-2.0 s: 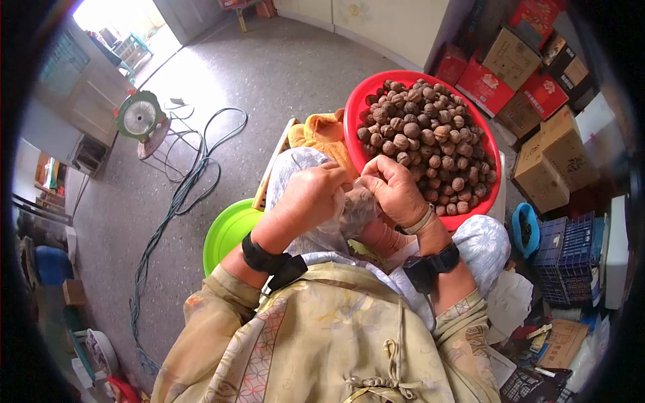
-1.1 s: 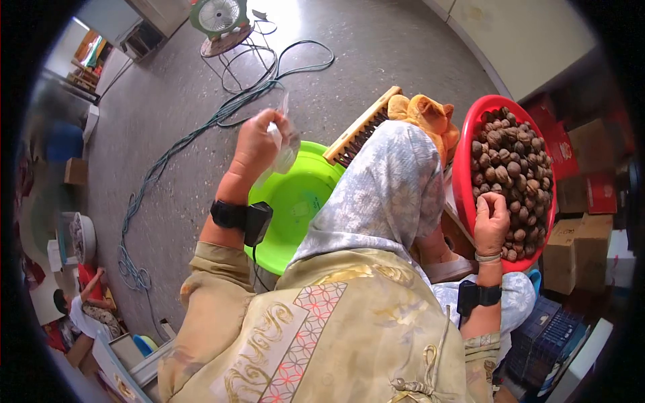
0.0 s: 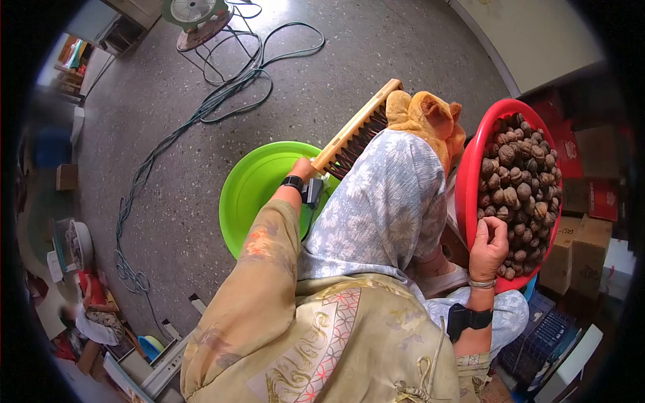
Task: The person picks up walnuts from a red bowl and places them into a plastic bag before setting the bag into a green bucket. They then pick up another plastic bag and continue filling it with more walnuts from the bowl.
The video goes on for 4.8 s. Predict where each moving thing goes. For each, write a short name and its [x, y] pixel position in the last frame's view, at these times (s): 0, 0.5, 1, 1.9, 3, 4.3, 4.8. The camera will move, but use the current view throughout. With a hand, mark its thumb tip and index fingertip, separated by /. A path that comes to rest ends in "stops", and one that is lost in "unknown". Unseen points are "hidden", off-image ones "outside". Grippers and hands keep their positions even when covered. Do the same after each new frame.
clear plastic bag of walnuts: [291, 199] [306, 185] [306, 185] [306, 185] [306, 185] hidden hidden
clear zip plastic bag: hidden hidden hidden hidden hidden [502, 261] [523, 263]
green plastic basin: [272, 201] [272, 201] [280, 212] [278, 204] [273, 192] [316, 235] [316, 235]
left hand: [316, 169]/[312, 168] [301, 177]/[300, 179] [239, 250]/[228, 254] [237, 237]/[234, 243] [230, 225]/[227, 230] [502, 274]/[512, 251] [505, 281]/[503, 260]

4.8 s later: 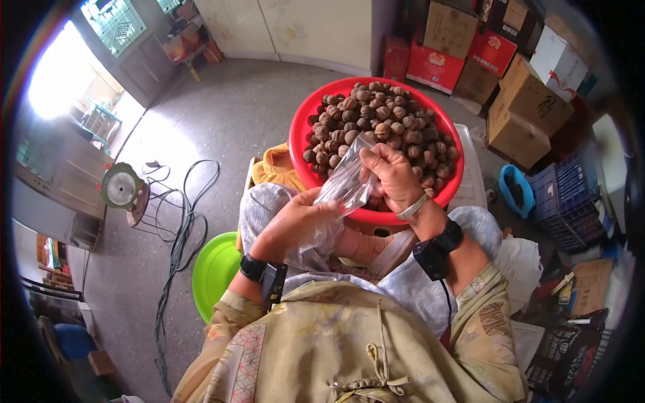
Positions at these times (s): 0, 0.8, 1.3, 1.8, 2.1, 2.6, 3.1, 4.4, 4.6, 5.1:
clear zip plastic bag: [348, 179] [329, 181] [327, 210] [336, 219] [337, 213] [332, 213] [328, 215] [326, 224] [330, 222] [326, 219]
bunch of empty clear plastic bags: [317, 240] [292, 229] [308, 251] [304, 252] [304, 251] [302, 251] [299, 249] [298, 255] [297, 254] [295, 250]
left hand: [338, 205]/[342, 194] [259, 177]/[260, 170] [331, 199]/[332, 202] [324, 199]/[333, 205] [324, 200]/[328, 206] [323, 200]/[330, 204] [322, 196]/[327, 202] [312, 204]/[311, 200] [310, 213]/[309, 206] [306, 204]/[306, 202]
right hand: [363, 151]/[366, 161] [347, 184]/[353, 184] [333, 212]/[340, 205] [333, 200]/[337, 201] [336, 193]/[342, 198] [334, 194]/[339, 199] [328, 202]/[331, 205] [329, 216]/[335, 220] [345, 205]/[350, 211] [353, 177]/[349, 162]

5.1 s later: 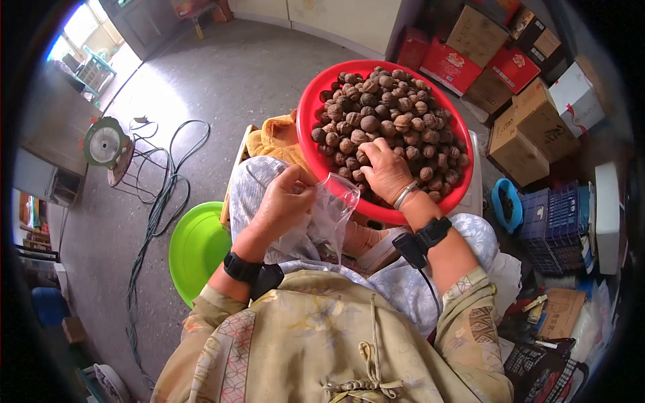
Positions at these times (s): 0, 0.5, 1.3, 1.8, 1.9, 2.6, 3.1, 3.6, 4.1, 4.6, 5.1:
bunch of empty clear plastic bags: [294, 240] [298, 240] [299, 242] [295, 241] [295, 241] [298, 240] [306, 239] [308, 239] [299, 239] stops
brown walnuts (small handful): hidden hidden hidden hidden hidden [367, 158] [354, 181] [351, 192] hidden hidden hidden
brown walnuts (small handful): hidden hidden hidden hidden hidden hidden hidden hidden hidden [354, 163] [350, 151]
left hand: [313, 190]/[312, 188] [315, 187]/[314, 185] [316, 190]/[315, 188] [315, 189]/[314, 188] [316, 189]/[315, 189] [320, 189]/[318, 186] [328, 185]/[325, 184] [328, 186]/[324, 183] [321, 187]/[320, 184] stops
right hand: [365, 167]/[364, 150] [348, 197]/[341, 183] [364, 161]/[365, 158] [352, 173]/[352, 157] [354, 172]/[352, 156] [364, 160]/[371, 141] [355, 185]/[360, 161] [353, 191]/[354, 174] [350, 177]/[344, 163] [350, 166]/[355, 151] [348, 160]/[352, 147]

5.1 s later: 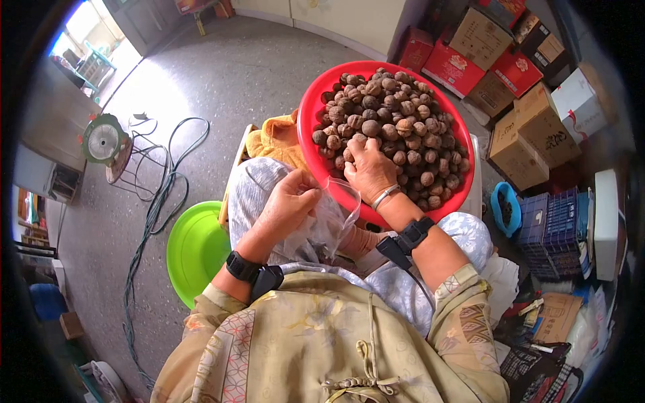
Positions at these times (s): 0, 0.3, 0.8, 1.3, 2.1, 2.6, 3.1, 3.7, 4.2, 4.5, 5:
right hand: [348, 164]/[353, 150] [354, 163]/[357, 144] [361, 184]/[362, 169] [370, 174]/[373, 165] [375, 183]/[374, 175] [368, 193]/[363, 182] [355, 200]/[354, 184] [354, 192]/[351, 176] [352, 185]/[344, 170] [358, 171]/[360, 160] [370, 173]/[375, 163]

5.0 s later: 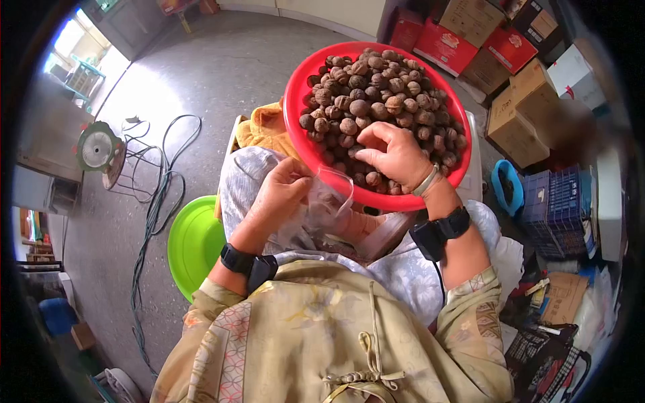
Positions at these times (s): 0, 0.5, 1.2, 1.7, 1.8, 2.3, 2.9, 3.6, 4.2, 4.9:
right hand: [359, 153]/[364, 143] [373, 177]/[372, 175] [358, 157]/[360, 149] [359, 162]/[361, 147] [357, 162]/[359, 147] [347, 171]/[354, 155] [357, 178]/[357, 171] [361, 166]/[363, 163] [350, 175]/[346, 163] [381, 161]/[381, 159]

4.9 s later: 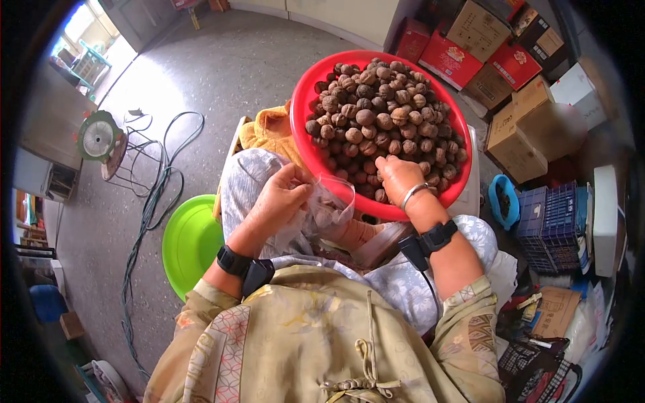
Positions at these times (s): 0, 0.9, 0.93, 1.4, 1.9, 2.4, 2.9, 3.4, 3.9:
clear zip plastic bag: [331, 208] [331, 212] [335, 213] [359, 177] [373, 167] [376, 167] [374, 166] [369, 167] [378, 165]
bunch of empty clear plastic bags: [290, 236] [291, 237] [292, 237] [294, 219] [320, 210] [331, 213] [327, 209] [323, 213] [329, 207]
brown walnut: hidden hidden hidden hidden hidden hidden hidden [409, 146] [416, 130]
left hand: [312, 187]/[308, 184] [318, 191]/[316, 188] [319, 192]/[316, 190] [342, 148]/[334, 150] [354, 153]/[349, 151] [357, 158]/[354, 158] [350, 154]/[348, 158] [345, 153]/[340, 155] [356, 144]/[355, 146]
right hand: [384, 171]/[383, 169] [351, 195]/[354, 193] [352, 197]/[356, 196] [398, 148]/[399, 154] [392, 148]/[395, 154] [407, 143]/[414, 122] [435, 130]/[440, 128] [406, 153]/[417, 142] [416, 139]/[424, 124]

